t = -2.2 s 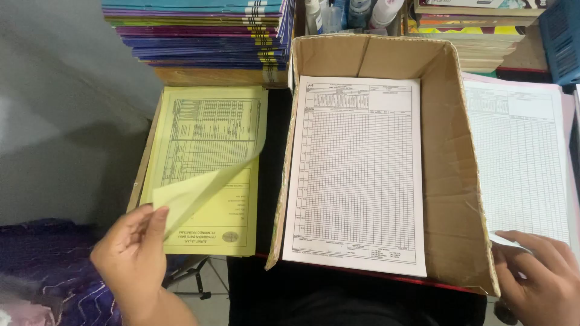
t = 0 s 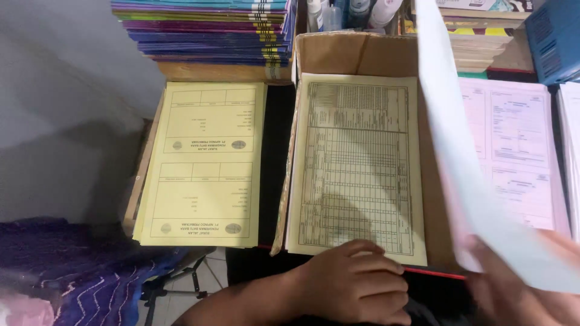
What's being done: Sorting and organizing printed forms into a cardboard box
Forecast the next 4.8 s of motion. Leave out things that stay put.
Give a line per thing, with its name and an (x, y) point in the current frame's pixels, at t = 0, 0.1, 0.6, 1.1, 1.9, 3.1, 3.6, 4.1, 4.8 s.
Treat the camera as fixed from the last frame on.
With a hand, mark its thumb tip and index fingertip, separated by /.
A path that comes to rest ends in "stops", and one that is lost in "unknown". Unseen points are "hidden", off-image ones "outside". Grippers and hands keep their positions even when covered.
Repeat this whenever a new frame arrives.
open cardboard box: (372, 154) (372, 154) (372, 154) (372, 154) (372, 154) (387, 154) (391, 154) (383, 150) (388, 155)
white and pink grid forms: (462, 158) (418, 144) (372, 169) (360, 179) (361, 167) stops
left hand: (412, 313)/(400, 295) (388, 323)/(383, 311) (280, 311)/(280, 296) (273, 290)/(260, 237) (251, 272)/(256, 195) (259, 283)/(244, 197) (298, 290)/(278, 195) (334, 287)/(290, 187) (329, 265)/(280, 191)
right hand: (445, 259)/(447, 243) (420, 261)/(430, 271) (376, 271)/(380, 267) (352, 306)/(333, 266) (577, 302)/(565, 267) (528, 278)/(526, 210) (521, 280)/(494, 199) (490, 288)/(455, 199) (495, 270)/(484, 247)

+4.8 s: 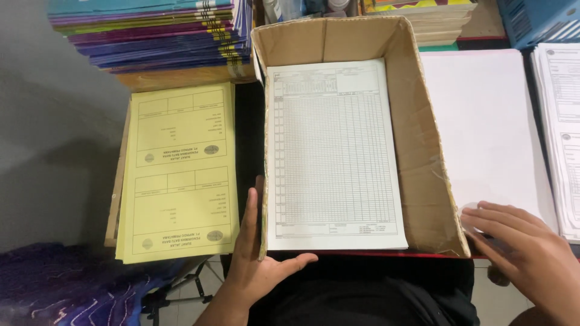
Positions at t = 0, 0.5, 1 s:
right hand: (476, 239)/(463, 218) (527, 204)/(541, 206) (553, 217)/(548, 192)

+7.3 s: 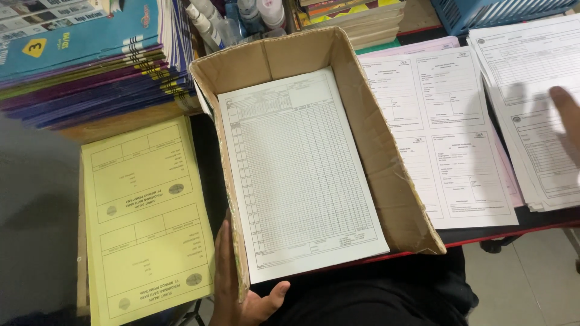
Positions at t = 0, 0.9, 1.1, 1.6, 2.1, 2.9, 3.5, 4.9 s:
yellow two-part delivery form: (148, 216) (148, 216) (148, 216) (148, 216) (148, 222) (150, 225) (169, 316) (299, 173)
white and pink four-panel forms: (440, 139) (430, 138) (429, 133) (434, 124) (445, 128) (436, 130) (446, 178) (444, 174)
left hand: (287, 284)/(224, 222) (273, 304)/(217, 236) outside/(194, 250) (190, 308)/(179, 274) (174, 313)/(178, 293) (129, 298)/(61, 268) (165, 269)/(133, 267) (277, 100)/(268, 45)
right hand: (553, 84)/(538, 109) (455, 234)/(437, 217) (476, 229)/(451, 206) (473, 215)/(451, 209) (462, 218)/(458, 216) (456, 199)/(458, 191) (449, 193)/(457, 191) (450, 189)/(479, 216)

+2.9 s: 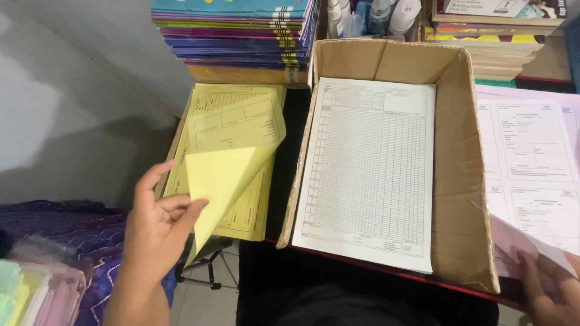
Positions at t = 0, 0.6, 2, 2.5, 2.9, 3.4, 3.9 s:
yellow two-part delivery form: (231, 163) (250, 227) (370, 171) stops
white and pink four-panel forms: (524, 186) (514, 238) (515, 233) (548, 210) (578, 157) (397, 156) (387, 166)
left hand: (205, 209)/(172, 163) (287, 179)/(270, 166) (383, 96)/(399, 45) (351, 313)/(349, 310) (367, 273)/(369, 270) (359, 310)/(358, 304) outside
right hand: (522, 259)/(527, 254) (517, 251)/(525, 253) (520, 246)/(544, 286) (572, 253)/outside outside (393, 262)/(403, 265) (381, 254)/(396, 268)

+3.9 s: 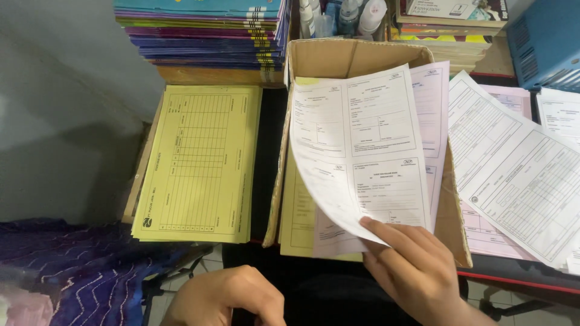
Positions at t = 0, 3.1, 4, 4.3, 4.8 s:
white and pink four-panel forms: (367, 161) (356, 151) stops
yellow landscape table form: (201, 161) (205, 153) (208, 150) (207, 152) (206, 156)
white and pink two-table forms: (517, 168) hidden (492, 159) (494, 155) (492, 161)
left hand: outside (196, 231)/(195, 220) (206, 233)/(199, 213) (211, 225)/(206, 202) (212, 223)/(206, 200)

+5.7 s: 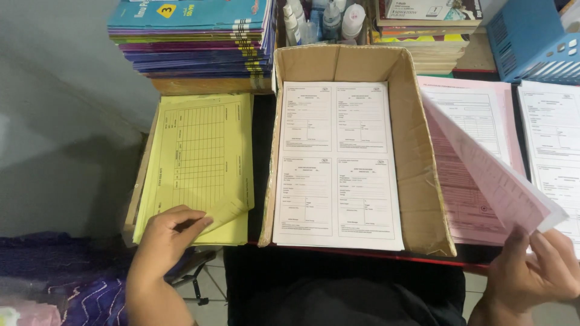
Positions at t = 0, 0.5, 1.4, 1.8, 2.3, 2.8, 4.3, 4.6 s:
yellow landscape table form: (199, 163) (199, 163) (289, 176) (338, 185) (337, 192) (335, 168) hidden (323, 86)
white and pink two-table forms: (489, 172) (471, 157) (467, 145) (466, 147) (465, 146) (466, 146) (327, 163) (325, 171)
left hand: (210, 222)/(212, 221) (207, 219)/(204, 214) (302, 259)/(306, 251) (369, 264)/(364, 263) (366, 279)/(378, 269) (350, 252)/(367, 243) (263, 242)/(251, 195) (273, 236)/(255, 179)
right hand: (518, 223)/(519, 223) (478, 213)/(484, 222) (465, 212)/(464, 210) (445, 215)/(445, 218) (458, 209)/(459, 219) (456, 210)/(458, 225) (316, 263)/(302, 248) (325, 271)/(303, 237)

